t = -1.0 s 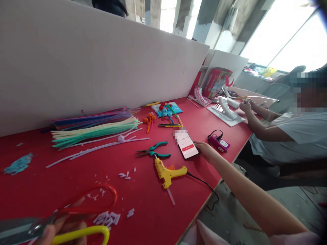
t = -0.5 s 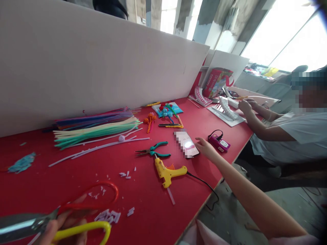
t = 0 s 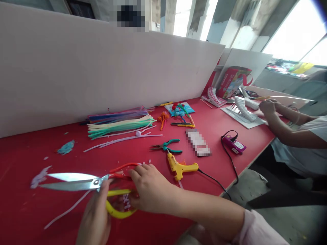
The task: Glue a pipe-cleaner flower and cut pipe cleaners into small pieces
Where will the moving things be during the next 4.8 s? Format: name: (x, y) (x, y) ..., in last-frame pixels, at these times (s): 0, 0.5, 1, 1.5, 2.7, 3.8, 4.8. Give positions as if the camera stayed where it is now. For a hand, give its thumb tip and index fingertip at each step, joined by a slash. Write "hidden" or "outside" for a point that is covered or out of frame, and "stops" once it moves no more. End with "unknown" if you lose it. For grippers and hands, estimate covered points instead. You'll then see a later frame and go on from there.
scissors with yellow and red handles: (101, 182) (143, 146) (150, 147) (148, 149) (131, 166) (138, 178) (137, 183)
short lilac pipe-cleaner piece: hidden hidden hidden hidden (130, 182) (108, 176) (97, 177)
left hand: (110, 183)/(113, 179) (112, 180)/(111, 174) (138, 187)/(134, 171) (134, 190)/(139, 185) (132, 184)/(128, 182) (109, 180)/(111, 179) (99, 182)/(103, 182)
right hand: (130, 202)/(124, 178) (150, 162)/(149, 156) (154, 162)/(153, 157) (153, 163)/(153, 159) (132, 183)/(137, 175) (142, 187)/(146, 177) (140, 195)/(146, 183)

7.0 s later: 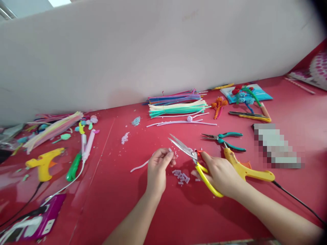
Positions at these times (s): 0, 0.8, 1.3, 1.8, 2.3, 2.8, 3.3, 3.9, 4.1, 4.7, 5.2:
scissors with yellow and red handles: (195, 158) (192, 165) (192, 165) (192, 160) (202, 151) (198, 157) (192, 164) (190, 166) (190, 166) (191, 164) (200, 154)
short lilac pipe-cleaner piece: (170, 151) (164, 149) (164, 148) (168, 148) (190, 164) (188, 162) (166, 150) (165, 148) (165, 149) (166, 148) (186, 158)
left hand: (172, 155)/(172, 154) (168, 154)/(169, 153) (167, 154)/(169, 153) (169, 154)/(171, 154) (190, 166)/(192, 171) (188, 165)/(188, 166) (169, 154)/(170, 153) (167, 153)/(168, 153) (167, 153)/(168, 153) (167, 153)/(168, 153) (184, 161)/(186, 161)
right hand: (197, 170)/(201, 162) (195, 175)/(200, 167) (196, 175)/(200, 167) (196, 169)/(203, 165) (195, 163)/(196, 169) (195, 166)/(202, 167) (194, 174)/(202, 170) (193, 175)/(201, 173) (193, 175)/(202, 173) (194, 173)/(204, 171) (196, 163)/(197, 166)

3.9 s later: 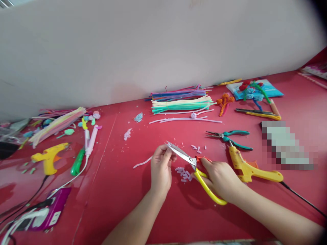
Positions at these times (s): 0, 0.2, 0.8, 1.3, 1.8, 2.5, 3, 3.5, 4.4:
scissors with yellow and red handles: (194, 163) (194, 163) (195, 161) (204, 152) (205, 154) (198, 156) (195, 162) stops
short lilac pipe-cleaner piece: (169, 146) (168, 146) (169, 145) (190, 156) (197, 164) (187, 155) (170, 146) stops
left hand: (171, 150)/(172, 150) (171, 150)/(172, 150) (171, 150)/(172, 150) (189, 158)/(190, 159) (198, 168)/(197, 167) (187, 159)/(187, 159) (170, 150)/(172, 150) stops
right hand: (197, 173)/(205, 171) (197, 173)/(206, 171) (198, 171)/(208, 170) (200, 161)/(202, 164) (203, 166)/(206, 167) (200, 167)/(207, 166) (198, 172)/(205, 167) (198, 172)/(205, 168) (197, 171)/(207, 170)

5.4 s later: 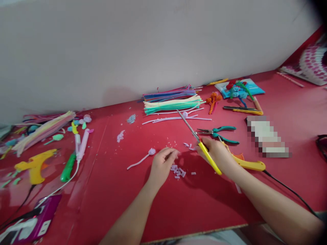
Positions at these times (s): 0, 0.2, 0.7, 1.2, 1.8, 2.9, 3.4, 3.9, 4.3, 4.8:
scissors with yellow and red handles: (198, 140) (195, 139) (198, 140) (189, 152) (193, 151) (192, 152) (187, 157) stops
short lilac pipe-cleaner piece: hidden hidden hidden (185, 160) (187, 161) (186, 161) (162, 145) stops
left hand: (177, 153)/(180, 158) (172, 152)/(174, 154) (193, 174)/(194, 172) (183, 161)/(185, 161) (183, 164)/(187, 164) (186, 162)/(187, 163) (166, 148)/(167, 149) (164, 147)/(165, 148) stops
right hand: (198, 149)/(200, 152) (199, 147)/(202, 146) (200, 147)/(205, 149) (191, 161)/(195, 164) (195, 162)/(195, 163) (191, 162)/(194, 163) (189, 167)/(197, 161) (190, 167)/(198, 162) stops

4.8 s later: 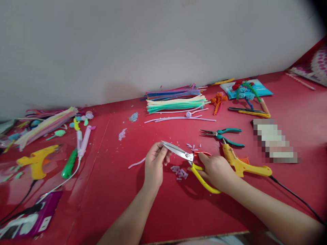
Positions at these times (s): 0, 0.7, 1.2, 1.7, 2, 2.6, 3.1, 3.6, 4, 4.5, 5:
scissors with yellow and red handles: (191, 159) (203, 149) (199, 154) (198, 154) (193, 157) (189, 161) (189, 161) (190, 160) (198, 149) (194, 154) (190, 158)
short lilac pipe-cleaner piece: (164, 144) (189, 161) (191, 164) (186, 158) (171, 146) (166, 145) (165, 146) (166, 145) (186, 157) (189, 162) (167, 146)
left hand: (166, 148)/(169, 149) (189, 161)/(189, 166) (191, 166)/(192, 168) (186, 161)/(186, 162) (171, 150)/(172, 151) (169, 149)/(168, 150) (167, 150)/(168, 151) (168, 149)/(169, 150) (185, 157)/(186, 160) (190, 164)/(189, 165) (169, 150)/(170, 150)
right hand: (195, 168)/(203, 164) (195, 159)/(196, 164) (196, 162)/(199, 165) (194, 161)/(200, 163) (194, 167)/(201, 164) (192, 169)/(200, 167) (191, 171)/(199, 169) (193, 168)/(202, 168) (193, 161)/(194, 161) (194, 163)/(198, 165) (192, 168)/(199, 162)

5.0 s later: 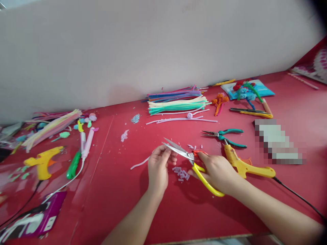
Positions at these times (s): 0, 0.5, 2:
short lilac pipe-cleaner piece: (169, 147) (166, 146) (177, 150)
left hand: (170, 151)/(171, 151) (168, 150)/(170, 151) (177, 153)/(179, 155)
right hand: (194, 169)/(201, 163) (193, 171)/(201, 168) (193, 162)/(197, 164)

